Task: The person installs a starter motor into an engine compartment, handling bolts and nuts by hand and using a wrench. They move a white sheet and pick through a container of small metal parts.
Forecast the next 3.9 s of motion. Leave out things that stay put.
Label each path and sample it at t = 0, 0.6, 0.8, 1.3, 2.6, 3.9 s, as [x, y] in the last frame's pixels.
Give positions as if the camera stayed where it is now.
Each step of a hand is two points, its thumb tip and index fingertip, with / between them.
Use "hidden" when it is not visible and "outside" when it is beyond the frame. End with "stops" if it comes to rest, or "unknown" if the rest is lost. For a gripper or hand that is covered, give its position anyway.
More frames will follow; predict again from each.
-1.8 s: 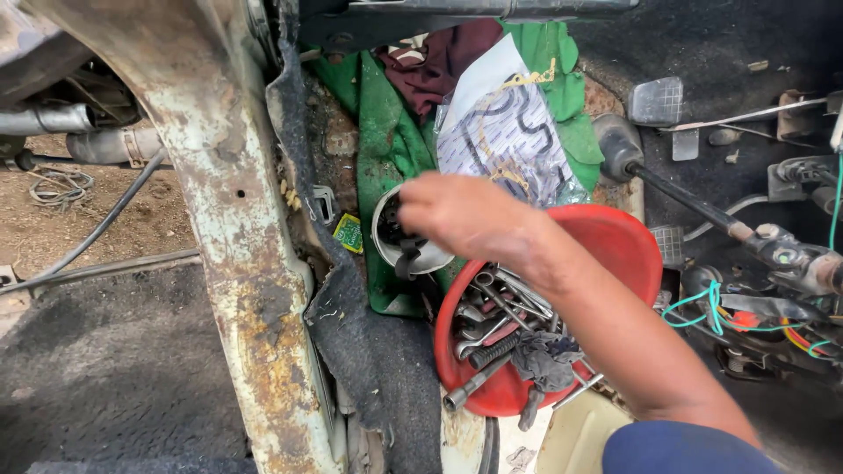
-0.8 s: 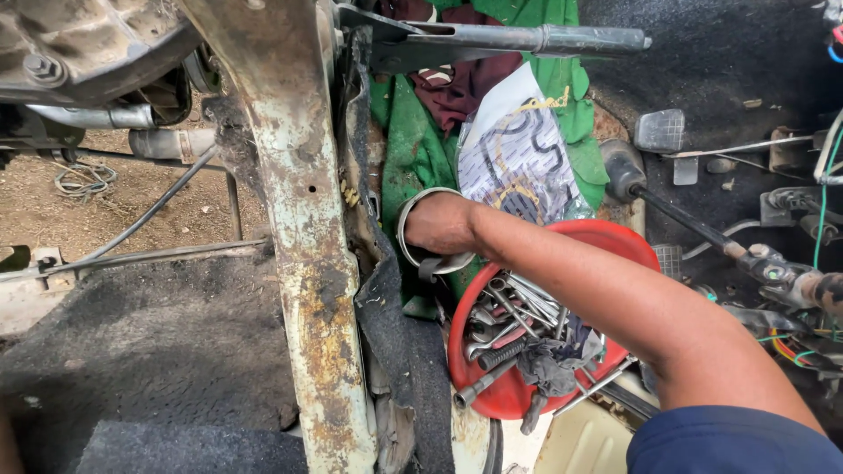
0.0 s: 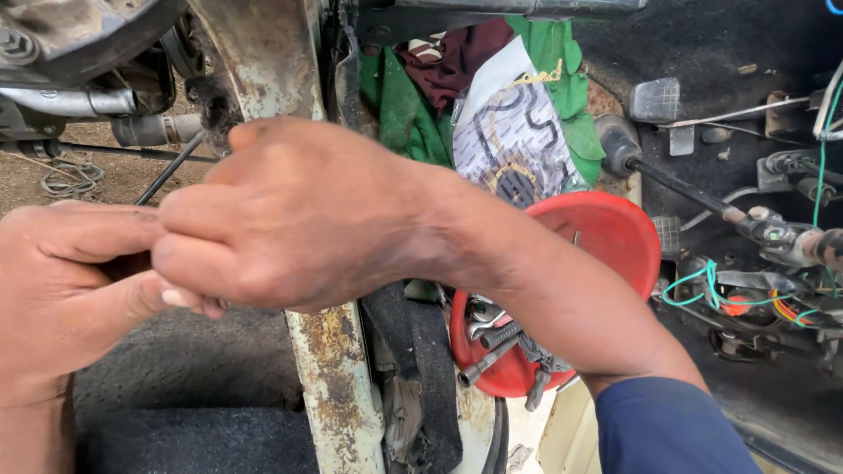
small silver nut: hidden [154, 209] [111, 197] [52, 211] [102, 191] [115, 215]
left hand: [199, 286]/[208, 252] [179, 226]/[169, 197] [148, 218]/[141, 189] [112, 199]/[103, 181] [131, 214]/[116, 192] [145, 237]/[122, 195]
right hand: [190, 281]/[217, 253] [471, 221]/[453, 219] [454, 221]/[456, 220] [443, 222]/[440, 219] [447, 224]/[437, 224] [409, 228]/[410, 229]

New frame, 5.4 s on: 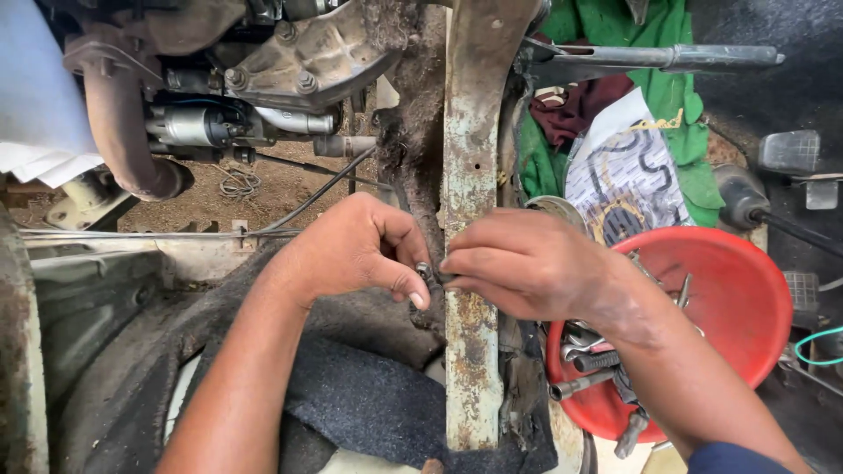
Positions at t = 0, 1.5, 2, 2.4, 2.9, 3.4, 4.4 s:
dark bent metal bracket: [525, 260] [525, 260] [552, 205] [643, 165] [604, 186] [579, 199] [579, 199]
small silver nut: [423, 270] [372, 229] [337, 232] [305, 241] [324, 239] [362, 227] [374, 220]
left hand: [425, 300]/[417, 274] [373, 238]/[375, 224] [335, 245]/[345, 230] [297, 258]/[313, 237] [317, 253]/[330, 234] [364, 237]/[368, 226] [378, 231]/[381, 220]
right hand: [464, 287]/[456, 263] [544, 259]/[526, 249] [587, 207]/[593, 202] [655, 182]/[652, 171] [620, 177]/[617, 167] [550, 253]/[537, 236] [537, 229]/[531, 225]

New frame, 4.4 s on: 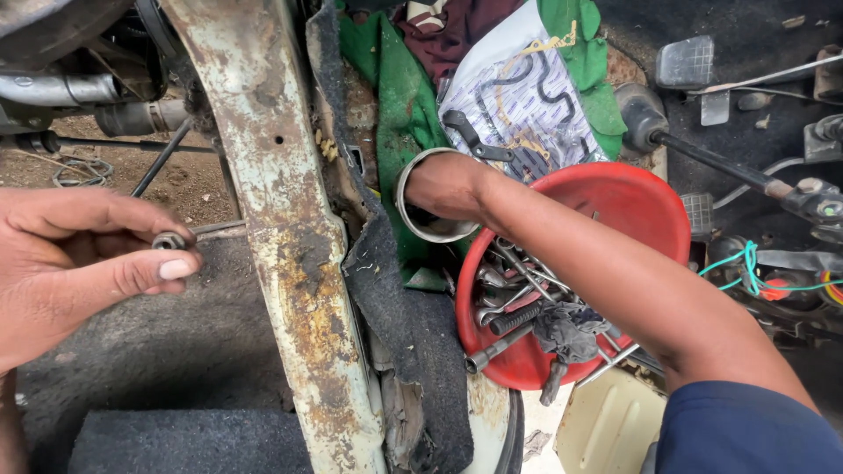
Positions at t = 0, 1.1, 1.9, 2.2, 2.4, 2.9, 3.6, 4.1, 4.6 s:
small silver nut: [167, 242] [198, 308] [186, 298] [191, 294] [218, 279] [228, 270] hidden hidden hidden
small dark nut: hidden [482, 197] [494, 203] [493, 241] [491, 295] [502, 307] hidden hidden hidden
left hand: [177, 257]/[183, 239] [209, 340]/[207, 307] [201, 328]/[194, 296] [209, 320]/[205, 289] [214, 304]/[214, 281] [235, 295]/[228, 272] [212, 261]/[222, 242] [91, 224]/[101, 211] unknown
right hand: [427, 191]/[421, 187] [458, 231]/[454, 210] [480, 219]/[475, 202] [493, 274]/[483, 254] [488, 303]/[492, 282] [499, 324]/[505, 298] [299, 400]/[272, 384] unknown

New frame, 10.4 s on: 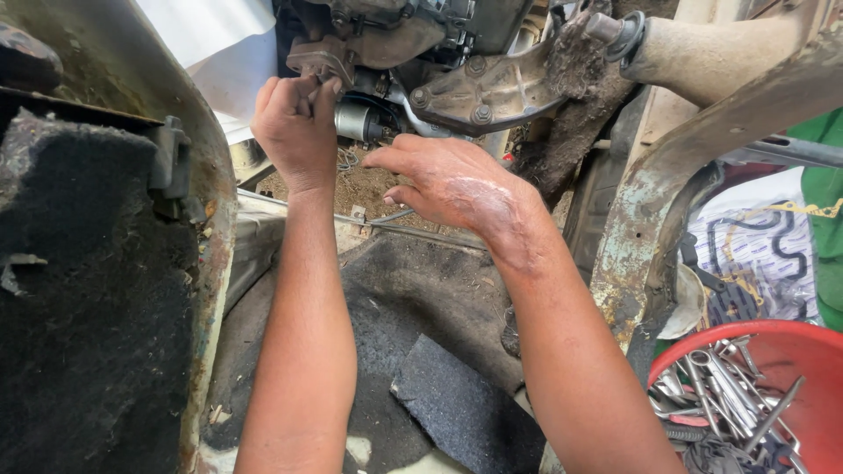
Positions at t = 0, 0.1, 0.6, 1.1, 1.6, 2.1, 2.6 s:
left hand: [334, 83]/[315, 96] [333, 86]/[314, 94] [336, 81]/[315, 84] [334, 86]/[315, 79] [335, 80]/[319, 79] [336, 86]/[319, 78] [339, 81]/[308, 81]

